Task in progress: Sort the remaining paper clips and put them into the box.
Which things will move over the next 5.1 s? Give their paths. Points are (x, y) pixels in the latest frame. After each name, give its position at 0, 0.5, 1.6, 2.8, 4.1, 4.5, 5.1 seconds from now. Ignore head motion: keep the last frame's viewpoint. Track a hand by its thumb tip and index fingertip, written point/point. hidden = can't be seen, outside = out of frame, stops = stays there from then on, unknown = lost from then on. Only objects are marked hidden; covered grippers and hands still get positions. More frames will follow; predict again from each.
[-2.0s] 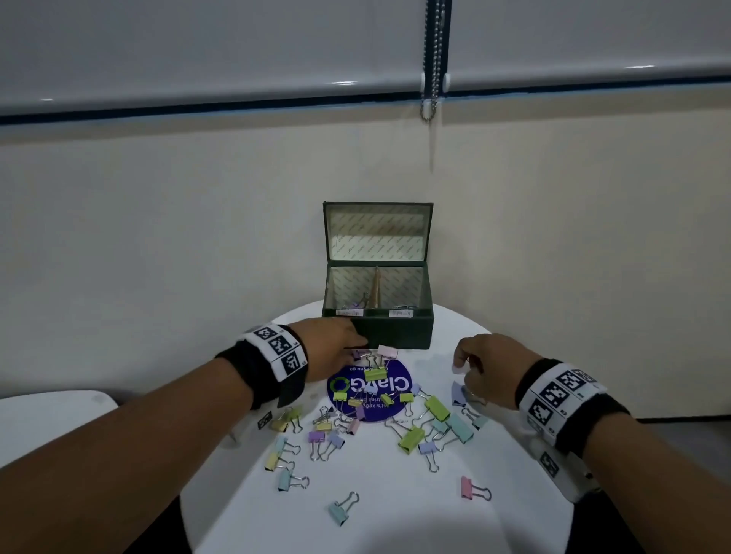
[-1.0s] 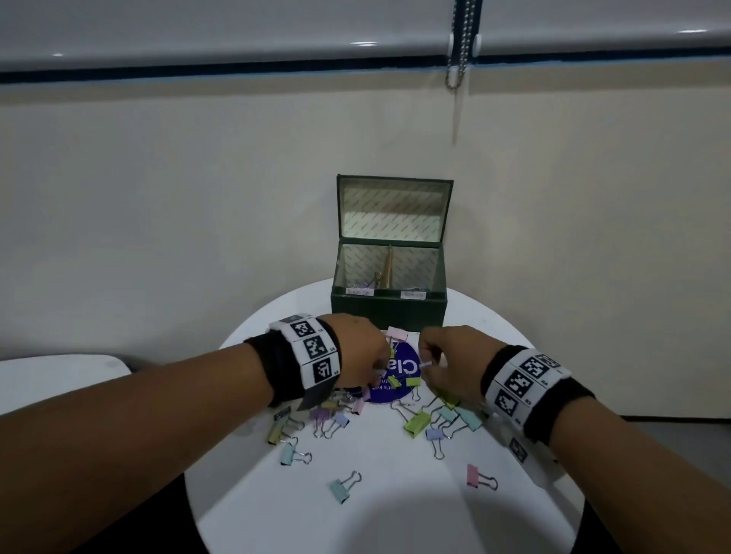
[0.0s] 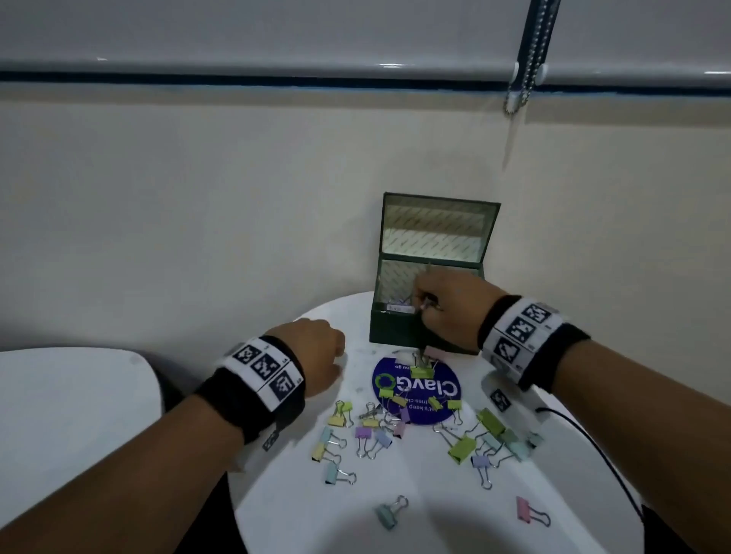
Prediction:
left hand: (344, 360)/(343, 347) (350, 411)/(360, 385) (333, 398)/(339, 399) (336, 402)/(343, 395) (358, 362)/(351, 362) (411, 280)/(408, 275) (445, 316)/(442, 312)
right hand: (427, 307)/(420, 312) (389, 363)/(385, 361) (404, 390)/(384, 377) (403, 377)/(383, 366) (426, 290)/(406, 260) (537, 383)/(513, 377) (498, 404)/(510, 401)

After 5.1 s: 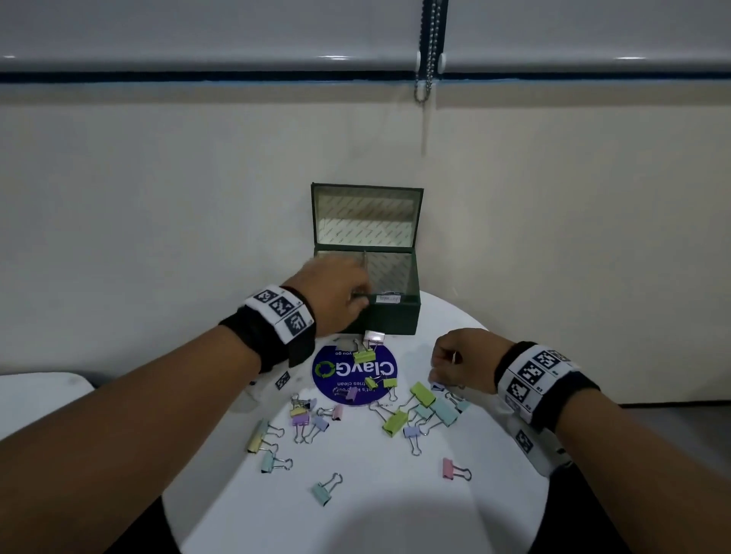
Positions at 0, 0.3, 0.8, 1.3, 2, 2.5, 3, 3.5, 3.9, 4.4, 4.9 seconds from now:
large green binder clip: (423, 394) (423, 394) (423, 394) (413, 378) hidden hidden (318, 279) hidden hidden hidden hidden
large lavender binder clip: (439, 384) (434, 352) hidden hidden hidden hidden hidden hidden hidden hidden hidden
left hand: (372, 299)/(371, 295) (383, 384)/(389, 368) (350, 316)/(353, 312) (385, 364)/(367, 341) (334, 267)/(345, 249) (288, 327)/(292, 314) (296, 356)/(301, 348) (292, 404)/(303, 392) (287, 380)/(281, 382) (289, 359)/(279, 360) (302, 348)/(293, 351)
right hand: (429, 376)/(440, 371) (432, 364)/(444, 358) (406, 379)/(413, 371) (415, 372)/(414, 363) (420, 349)/(416, 342) (380, 278)/(377, 275) (319, 257)/(321, 256) (382, 390)/(364, 376) (364, 349)/(349, 357) (339, 320)/(335, 319) (359, 238)/(350, 236)

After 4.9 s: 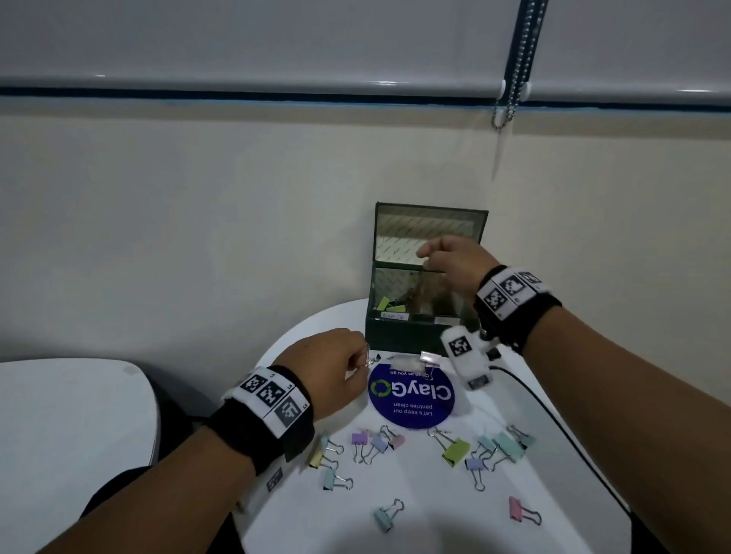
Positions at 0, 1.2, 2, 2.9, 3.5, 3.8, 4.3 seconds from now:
lavender binder clip: (379, 444) (379, 444) hidden (377, 403) (412, 298) hidden hidden
left hand: (367, 366)/(359, 367) (383, 455)/(387, 417) (398, 459)/(385, 428) (389, 412)/(386, 396) (417, 299)/(413, 297) (411, 313)/(416, 303) (403, 448)/(408, 444)
right hand: (428, 260)/(419, 257) (527, 432)/(493, 417) (484, 444)/(476, 435) (425, 289)/(419, 271) (492, 426)/(473, 412) (481, 474)/(477, 443) (494, 473)/(486, 460)

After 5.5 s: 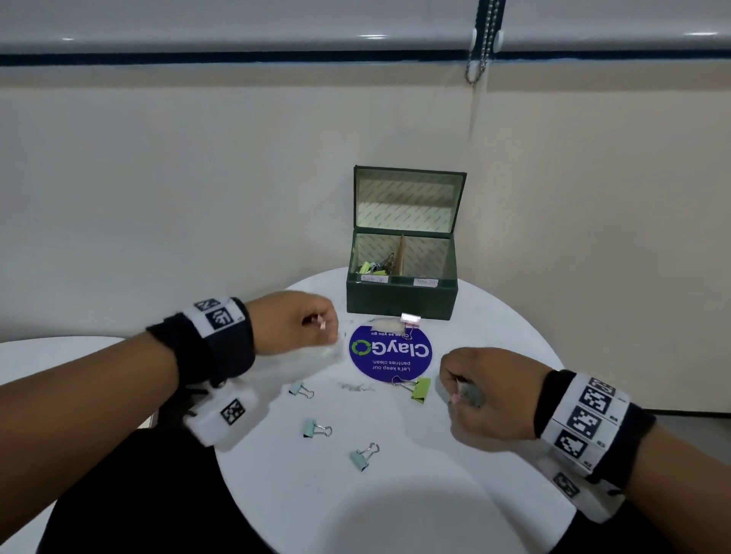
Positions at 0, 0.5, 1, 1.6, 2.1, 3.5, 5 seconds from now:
teal binder clip: (360, 459) (360, 459) (360, 459) (368, 445) hidden hidden hidden
teal binder clip: (310, 428) (310, 428) (310, 428) (310, 428) (325, 411) hidden hidden
teal binder clip: (295, 388) (295, 388) (296, 388) (304, 396) (311, 403) hidden hidden
left hand: (334, 339)/(329, 340) (369, 250)/(373, 231) (307, 406)/(324, 382) (300, 379)/(318, 394) (327, 420)/(328, 402) (374, 352)/(382, 339) (376, 251)/(378, 239)
right hand: (459, 408)/(459, 397) (374, 247)/(381, 246) (436, 373)/(427, 360) (372, 446)/(360, 438) (434, 316)/(422, 314) (382, 258)/(381, 233) (427, 207)/(426, 164)

